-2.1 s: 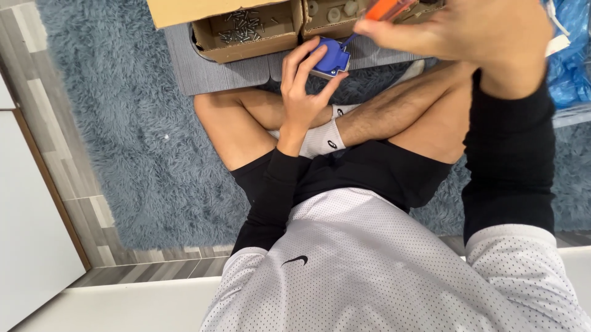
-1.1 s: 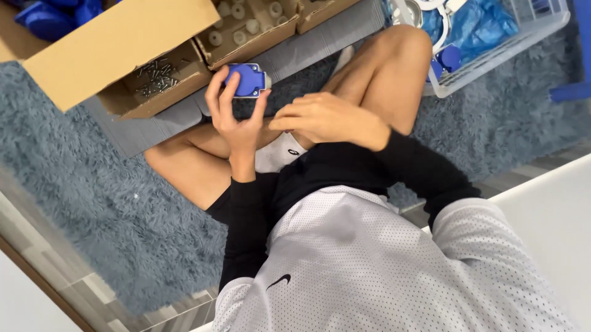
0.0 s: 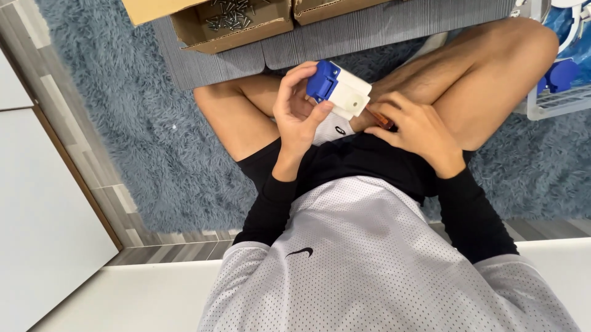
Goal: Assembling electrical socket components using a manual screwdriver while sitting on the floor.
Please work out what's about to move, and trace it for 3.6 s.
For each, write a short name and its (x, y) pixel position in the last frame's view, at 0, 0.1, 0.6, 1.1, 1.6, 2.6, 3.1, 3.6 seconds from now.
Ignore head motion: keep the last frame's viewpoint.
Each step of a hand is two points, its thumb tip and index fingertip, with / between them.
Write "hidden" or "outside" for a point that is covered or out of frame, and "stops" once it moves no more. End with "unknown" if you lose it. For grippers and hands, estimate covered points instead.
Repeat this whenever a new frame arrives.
assembled blue and white socket: (338, 89) (341, 91) (358, 106) (351, 115) (345, 115) (375, 122) (492, 84) (567, 59)
left hand: (334, 106)/(316, 71) (339, 110)/(320, 74) (370, 132)/(356, 98) (359, 143)/(343, 78) (357, 129)/(346, 89) (371, 145)/(359, 93) (368, 159)/(369, 128) (370, 160)/(370, 131)
right hand: (372, 129)/(373, 108) (373, 123)/(379, 100) (364, 128)/(366, 73) (353, 135)/(359, 95) (379, 125)/(363, 76) (386, 133)/(394, 101) unknown

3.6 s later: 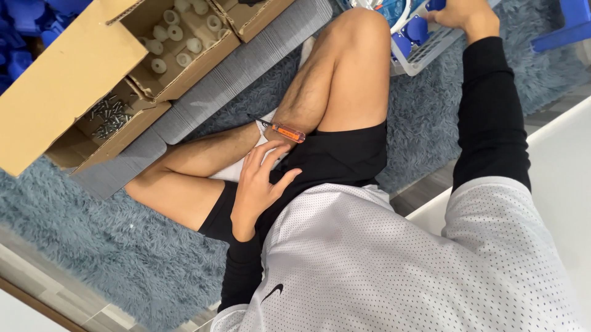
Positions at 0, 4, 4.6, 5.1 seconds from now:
assembled blue and white socket: (434, 5) hidden (423, 17) (423, 17)
black rubber gasket: hidden hidden (218, 103) (209, 95)
left hand: (301, 172)/(289, 147) (222, 94)/(184, 102) (221, 124)/(195, 115) (206, 111)/(197, 107)
right hand: (431, 15)/(443, 2) outside (245, 96)/(236, 93) (230, 91)/(220, 92)

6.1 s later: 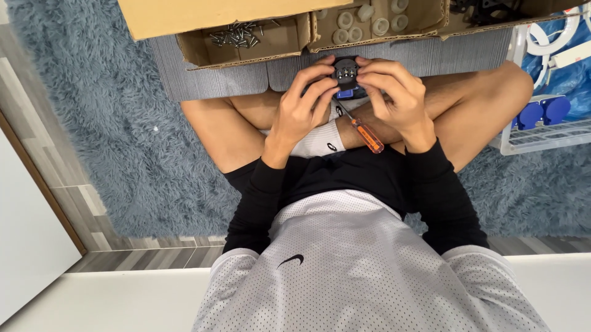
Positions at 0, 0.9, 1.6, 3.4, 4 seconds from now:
blue socket cover with black terminal core: (345, 76) (344, 78) (355, 102) (307, 133) (340, 143)
black rubber gasket: (345, 73) (344, 78) (354, 98) (307, 130) (349, 126)
white socket housing: hidden hidden hidden (529, 28) (356, 115)
left hand: (337, 88)/(335, 83) (344, 104)/(333, 87) (352, 119)/(343, 88) (302, 153)/(300, 109) (359, 159)/(325, 121)
right hand: (361, 80)/(360, 79) (367, 91)/(360, 90) (369, 91)/(368, 83) (500, 46)/outside (343, 132)/(366, 112)

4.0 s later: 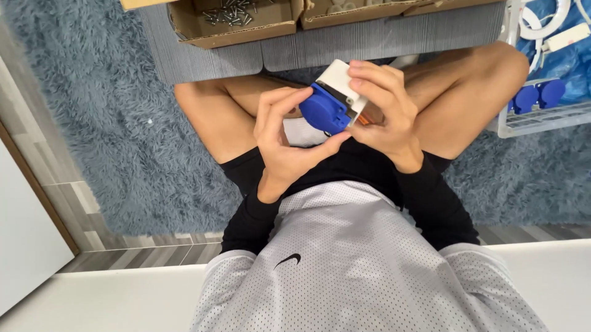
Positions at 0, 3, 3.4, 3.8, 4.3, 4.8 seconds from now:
blue socket cover with black terminal core: (324, 111) (293, 128) (294, 128) (288, 122) (302, 131) (314, 136)
white socket housing: (344, 88) (304, 110) (307, 111) (301, 104) (308, 108) (316, 113)
white plastic cable gland: hidden hidden hidden (359, 101) (336, 116) (343, 120)
left hand: (347, 132)/(309, 90) (300, 129)/(295, 93) (301, 131)/(298, 96) (295, 124)/(293, 89) (313, 133)/(299, 92) (329, 142)/(312, 96)

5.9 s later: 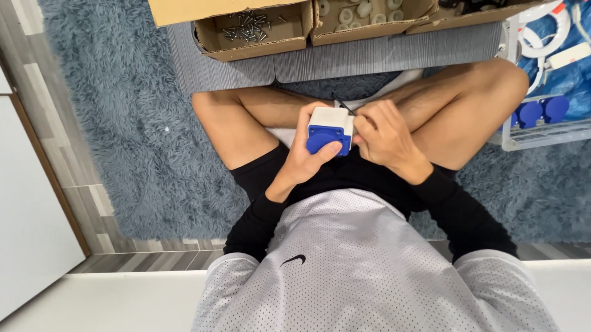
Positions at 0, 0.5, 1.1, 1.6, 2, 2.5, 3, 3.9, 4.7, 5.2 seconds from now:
orange-handled screwdriver: (345, 107) (345, 107) (345, 107) (360, 119) (367, 117) (434, 150) (194, 87) (222, 82) (360, 102) (380, 119)
blue socket cover with black terminal core: (328, 140) (347, 146) (346, 140) (336, 95) (339, 75) (329, 67) (311, 68) stops
white socket housing: (331, 120) (344, 127) (341, 121) (329, 78) (320, 81) (323, 78) (316, 74) stops
small metal screw: hidden hidden hidden hidden hidden hidden hidden hidden (288, 32) (274, 69)
left hand: (342, 146)/(331, 108) (361, 154)/(340, 106) (357, 148)/(337, 102) (350, 118)/(325, 70) (349, 94)/(323, 56) (342, 86)/(310, 47) (334, 84)/(310, 63) (339, 125)/(335, 113) (287, 45)/(272, 23) (282, 77)/(277, 64)
right hand: (351, 141)/(354, 118) (361, 99)/(356, 132) (360, 100)/(346, 121) (348, 137)/(354, 117) (365, 129)/(359, 115) (470, 146)/(510, 134) (342, 69)/(366, 61) (355, 55)/(382, 47) (457, 83)/(488, 77) (464, 95)/(490, 84)

